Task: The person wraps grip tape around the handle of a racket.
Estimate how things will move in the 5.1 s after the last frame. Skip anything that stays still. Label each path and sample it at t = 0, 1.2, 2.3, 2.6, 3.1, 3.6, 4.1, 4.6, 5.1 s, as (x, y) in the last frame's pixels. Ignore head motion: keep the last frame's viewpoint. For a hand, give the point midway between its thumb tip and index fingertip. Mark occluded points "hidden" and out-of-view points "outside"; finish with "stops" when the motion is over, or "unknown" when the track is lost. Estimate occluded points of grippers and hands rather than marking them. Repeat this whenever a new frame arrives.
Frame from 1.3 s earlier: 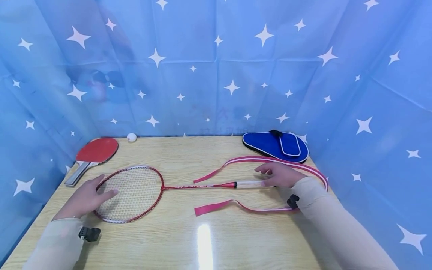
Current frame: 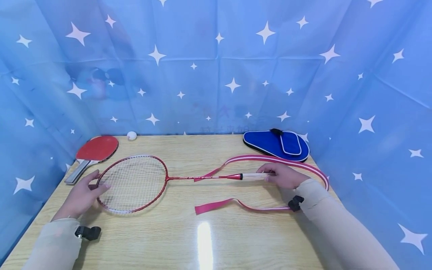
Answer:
red badminton racket: (176, 178) (175, 166) (166, 160) (163, 158) (164, 148) (154, 149) (146, 148) (142, 147) (139, 149)
left hand: (108, 177) (106, 164) (99, 159) (102, 159) (133, 163) (173, 165) (191, 168) (184, 166) (180, 166)
right hand: (266, 177) (267, 178) (254, 184) (249, 187) (246, 186) (241, 189) (233, 188) (229, 190) (226, 192)

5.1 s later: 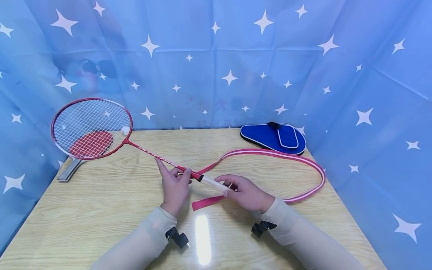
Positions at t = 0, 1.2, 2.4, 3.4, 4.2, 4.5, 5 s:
red badminton racket: (134, 145) (137, 137) (137, 138) (139, 136) (141, 135) stops
right hand: (223, 187) (231, 189) (225, 185) (203, 167) (200, 173) stops

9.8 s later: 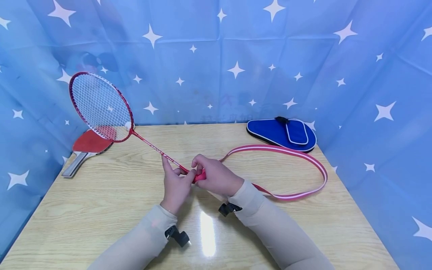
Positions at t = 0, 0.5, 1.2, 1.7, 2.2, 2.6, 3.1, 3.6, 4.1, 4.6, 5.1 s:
red badminton racket: (138, 136) (141, 135) (142, 135) (144, 133) (147, 130) (148, 130) (148, 131) (147, 132) (144, 133) stops

